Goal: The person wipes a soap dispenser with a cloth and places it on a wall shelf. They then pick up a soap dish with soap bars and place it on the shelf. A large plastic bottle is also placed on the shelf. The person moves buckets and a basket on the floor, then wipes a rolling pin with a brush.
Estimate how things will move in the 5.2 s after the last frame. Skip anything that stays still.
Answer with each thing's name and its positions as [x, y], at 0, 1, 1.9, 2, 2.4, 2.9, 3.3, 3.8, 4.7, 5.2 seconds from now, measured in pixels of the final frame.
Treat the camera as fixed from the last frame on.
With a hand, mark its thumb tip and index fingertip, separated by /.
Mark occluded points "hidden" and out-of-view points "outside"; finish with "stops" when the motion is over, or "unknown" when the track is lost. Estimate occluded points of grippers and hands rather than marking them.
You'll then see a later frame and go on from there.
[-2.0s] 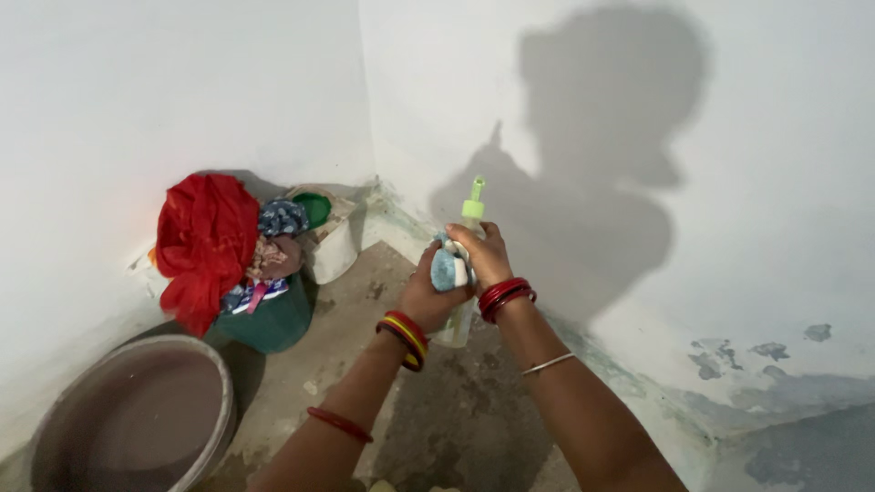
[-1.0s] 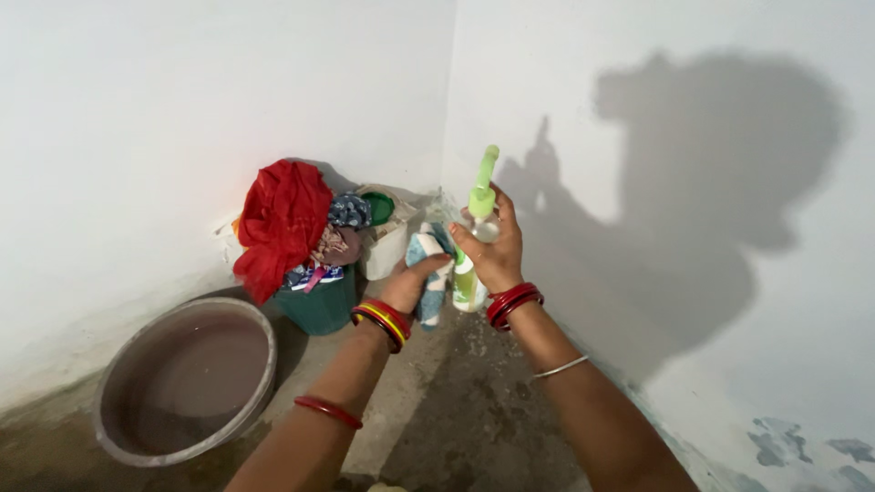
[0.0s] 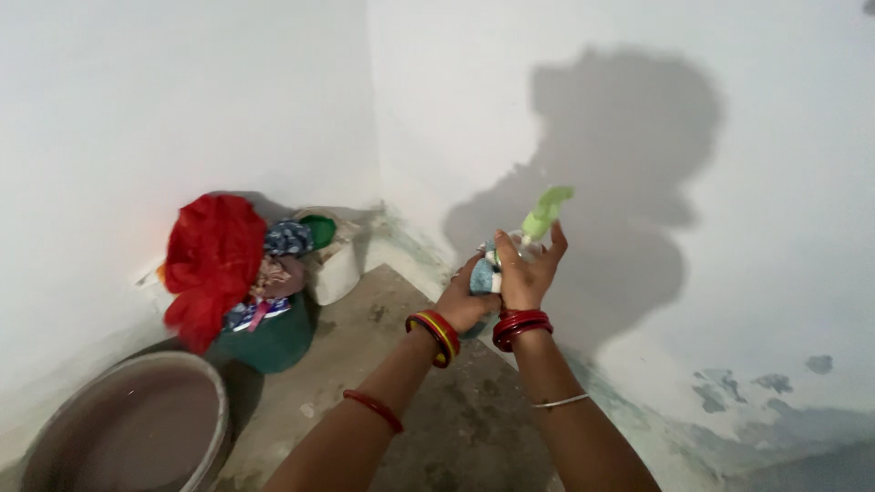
spray bottle with green trigger: [517, 254] [603, 268] [504, 220] [486, 217] [410, 199] [348, 210] [370, 224] [408, 237] [310, 249] [225, 341]
blue and white striped cloth: [483, 279] [538, 287] [460, 239] [439, 226] [364, 228] [297, 241] [345, 214] [382, 245] [288, 312] [108, 268]
left hand: [500, 301]/[481, 249] [556, 276]/[563, 283] [480, 230]/[459, 226] [449, 217]/[445, 234] [381, 223]/[377, 233] [307, 234]/[314, 228] [319, 200]/[362, 204] [371, 194]/[409, 205] [287, 288]/[297, 299] [60, 255]/[119, 259]
right hand: [500, 237]/[553, 225] [610, 241]/[645, 234] [485, 203]/[521, 180] [465, 207]/[501, 175] [380, 193]/[421, 156] [313, 204]/[361, 153] [351, 214]/[397, 167] [390, 212]/[431, 166] [282, 265]/[316, 210] [210, 342]/[201, 315]

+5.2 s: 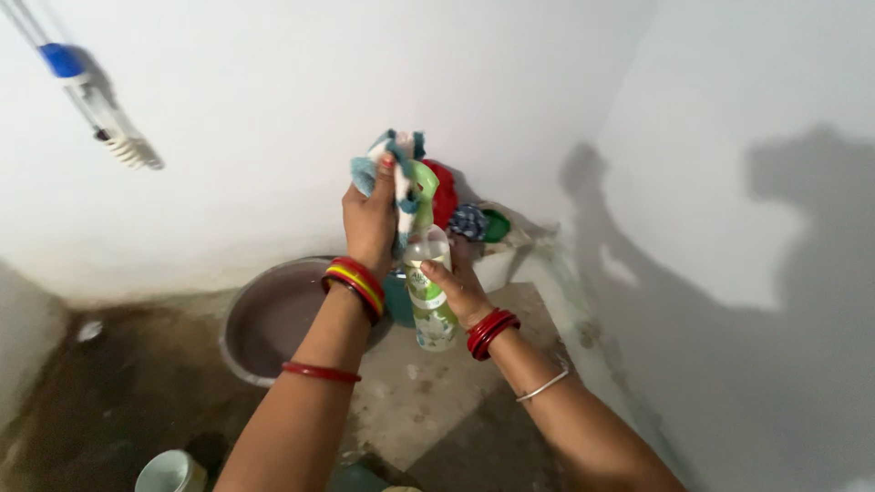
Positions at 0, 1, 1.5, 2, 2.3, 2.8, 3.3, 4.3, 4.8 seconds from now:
spray bottle with green trigger: [429, 268] [354, 268] [306, 232] [231, 242] [171, 241] [75, 223] [15, 149] outside outside
blue and white striped cloth: [392, 175] [318, 232] [259, 228] [235, 317] [166, 318] [66, 322] [68, 273] outside outside
left hand: [378, 152]/[397, 172] [326, 204]/[348, 214] [264, 218]/[284, 217] [229, 295]/[261, 285] [160, 297]/[184, 290] [65, 302]/[21, 306] [81, 254]/[31, 230] outside outside
right hand: [425, 262]/[420, 239] [371, 240]/[338, 255] [307, 219]/[298, 211] [227, 252]/[250, 185] [170, 251]/[157, 192] [67, 225]/[70, 179] [3, 145]/outside outside outside

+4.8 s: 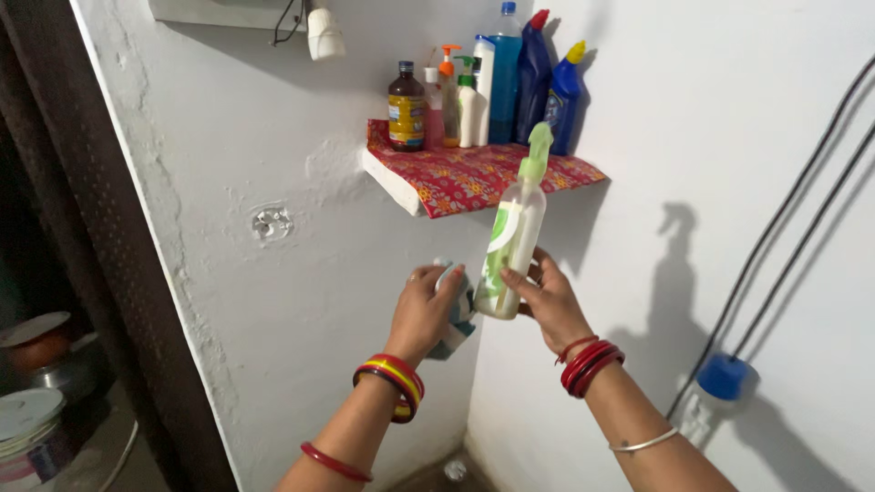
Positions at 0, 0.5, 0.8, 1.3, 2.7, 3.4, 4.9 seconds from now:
spray bottle with green trigger: [515, 232] [527, 102] [521, 86] [508, 89] [492, 95] [492, 95] hidden
blue and white striped cloth: [454, 312] [476, 204] [485, 163] [475, 159] [473, 145] [349, 284] outside
left hand: [457, 273]/[453, 270] [487, 172]/[479, 173] [494, 131]/[483, 125] [483, 137]/[472, 141] [480, 139]/[475, 132] [349, 258]/[346, 256] outside
right hand: [505, 270]/[515, 247] [511, 137]/[527, 119] [501, 121]/[524, 100] [492, 118]/[512, 101] [482, 129]/[476, 122] [355, 253]/[343, 253] outside

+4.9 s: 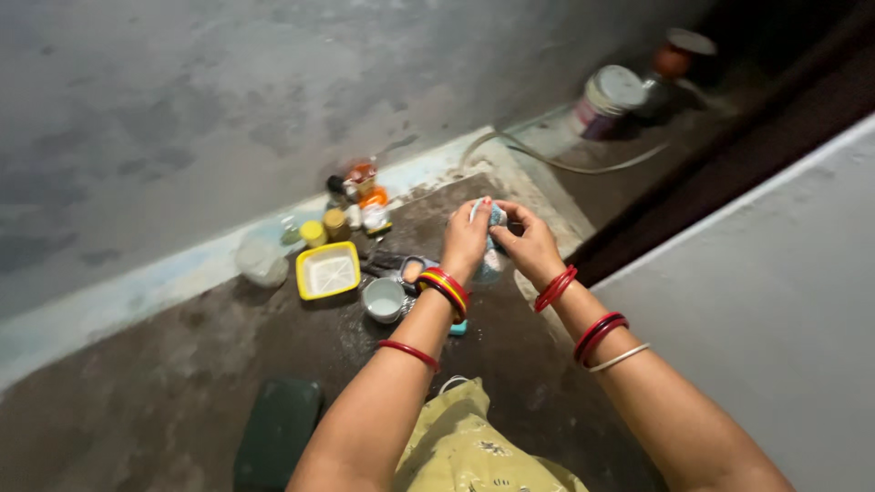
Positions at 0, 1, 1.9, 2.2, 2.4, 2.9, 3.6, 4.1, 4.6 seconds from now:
blue and white striped cloth: [489, 236] [305, 264] [252, 255] [235, 236] [242, 215] [263, 170] [279, 147] [276, 150] [272, 189]
left hand: [486, 203]/[486, 205] [294, 261]/[288, 256] [238, 253]/[239, 244] [220, 231]/[221, 224] [225, 210]/[228, 205] [256, 172]/[252, 156] [273, 152]/[268, 134] [264, 154]/[259, 130] [265, 190]/[264, 180]
right hand: [493, 229]/[494, 204] [326, 247]/[328, 238] [269, 235]/[271, 225] [250, 213]/[252, 203] [253, 194]/[256, 187] [280, 157]/[278, 144] [292, 136]/[291, 125] [295, 140]/[299, 134] [288, 187]/[299, 177]

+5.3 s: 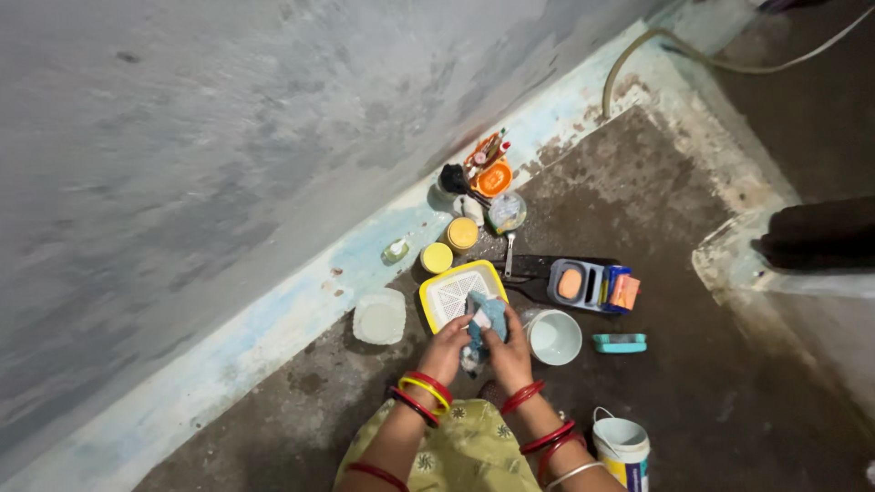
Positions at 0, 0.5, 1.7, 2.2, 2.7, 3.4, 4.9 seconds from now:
blue and white striped cloth: [483, 325] [460, 250] [489, 241] [487, 257] [490, 302] [503, 467] hidden
clear soap dispenser with white pump: [396, 251] [413, 207] [467, 244] [465, 236] [502, 293] [681, 286] outside
left hand: [468, 333]/[475, 318] [434, 215]/[426, 203] [474, 230]/[472, 220] [467, 226]/[462, 218] [518, 284]/[518, 265] [766, 434]/[773, 338] outside
right hand: [485, 330]/[498, 301] [469, 253]/[477, 235] [469, 258]/[492, 224] [473, 272]/[513, 235] [501, 313]/[533, 282] [818, 471]/outside unknown

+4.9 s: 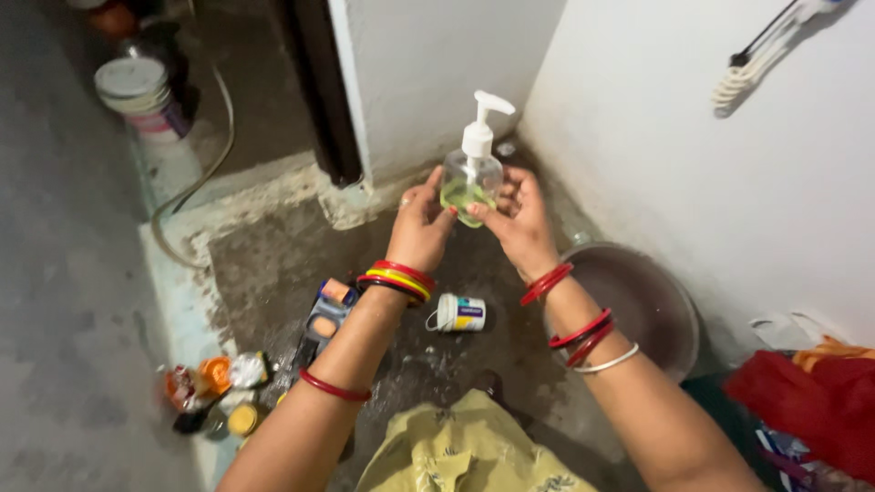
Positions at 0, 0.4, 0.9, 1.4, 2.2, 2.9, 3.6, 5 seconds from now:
clear soap dispenser with white pump: [472, 178] [555, 148] [625, 56] outside outside outside outside outside
left hand: [453, 211]/[439, 168] [533, 178]/[526, 135] [598, 90]/[592, 43] outside outside outside outside outside
right hand: [473, 205]/[494, 170] [558, 173]/[580, 140] [623, 81]/[649, 48] outside outside outside outside outside

